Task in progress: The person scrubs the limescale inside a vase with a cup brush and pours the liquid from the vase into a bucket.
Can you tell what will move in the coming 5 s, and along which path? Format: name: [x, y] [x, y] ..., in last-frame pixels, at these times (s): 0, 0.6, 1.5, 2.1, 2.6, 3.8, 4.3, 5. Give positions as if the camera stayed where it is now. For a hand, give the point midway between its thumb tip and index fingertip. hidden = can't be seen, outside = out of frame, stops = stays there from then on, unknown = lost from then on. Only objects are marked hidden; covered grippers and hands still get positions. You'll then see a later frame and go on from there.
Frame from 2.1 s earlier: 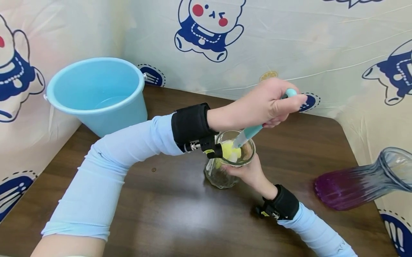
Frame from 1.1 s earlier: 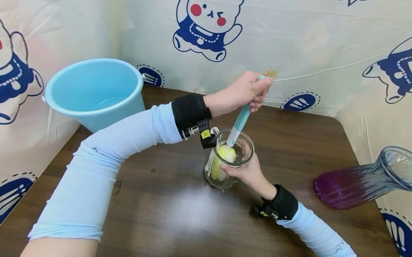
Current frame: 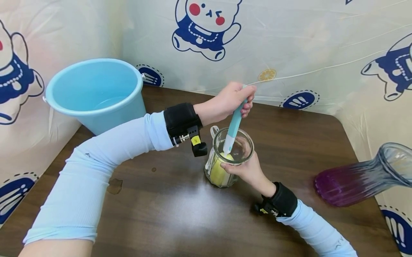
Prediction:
teal cup brush with yellow sponge head: [230, 139] [230, 136] [230, 118] [233, 146] [229, 136] [230, 157] [233, 157] [234, 160]
left hand: [246, 94] [245, 87] [232, 54] [242, 120] [227, 103] [225, 144] [221, 143] [228, 145]

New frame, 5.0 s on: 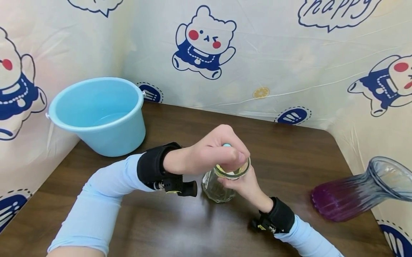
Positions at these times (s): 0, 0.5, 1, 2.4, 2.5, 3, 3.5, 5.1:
teal cup brush with yellow sponge head: [230, 171] [225, 171] [231, 161] [225, 162] [228, 158] [225, 145] [223, 148] hidden
left hand: [225, 157] [228, 158] [238, 148] [240, 138] [239, 135] [216, 109] [212, 109] unknown

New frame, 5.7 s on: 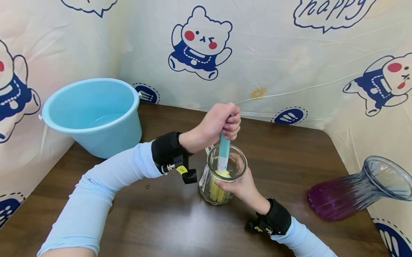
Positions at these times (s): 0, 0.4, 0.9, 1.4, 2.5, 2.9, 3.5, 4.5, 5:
teal cup brush with yellow sponge head: [223, 156] [227, 157] [233, 134] [235, 134] [235, 153] [241, 153] [225, 166] [225, 161] [225, 159]
left hand: [227, 117] [234, 118] [246, 82] [256, 82] [265, 121] [277, 123] [249, 146] unknown

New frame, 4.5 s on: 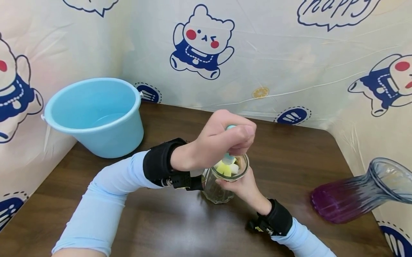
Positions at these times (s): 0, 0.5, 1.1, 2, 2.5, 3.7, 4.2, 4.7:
teal cup brush with yellow sponge head: [226, 162] [226, 160] [227, 159] [226, 159] [226, 163] [214, 145] [223, 163] [220, 149]

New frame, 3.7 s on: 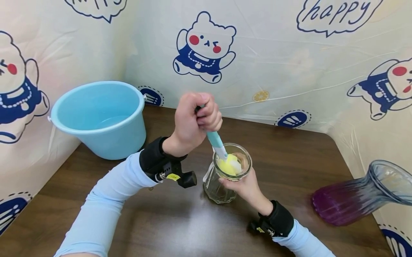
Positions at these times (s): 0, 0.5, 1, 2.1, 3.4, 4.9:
teal cup brush with yellow sponge head: [218, 145] [226, 163] [223, 149] [228, 168] hidden [243, 135]
left hand: [197, 107] [219, 133] [209, 111] [224, 151] [266, 151] [267, 87]

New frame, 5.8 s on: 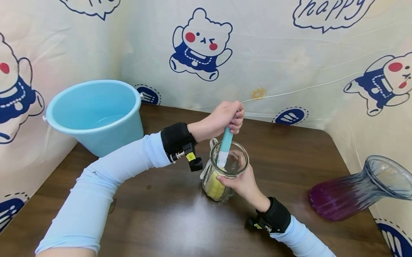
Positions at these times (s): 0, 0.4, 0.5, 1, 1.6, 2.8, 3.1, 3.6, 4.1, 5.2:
teal cup brush with yellow sponge head: [224, 151] [228, 143] [229, 136] [224, 119] [229, 158] [223, 149] [224, 160] [222, 162] [222, 163] [221, 138]
left hand: [234, 113] [237, 98] [235, 88] [221, 58] [233, 122] [218, 122] [227, 140] [226, 144] [227, 143] [205, 97]

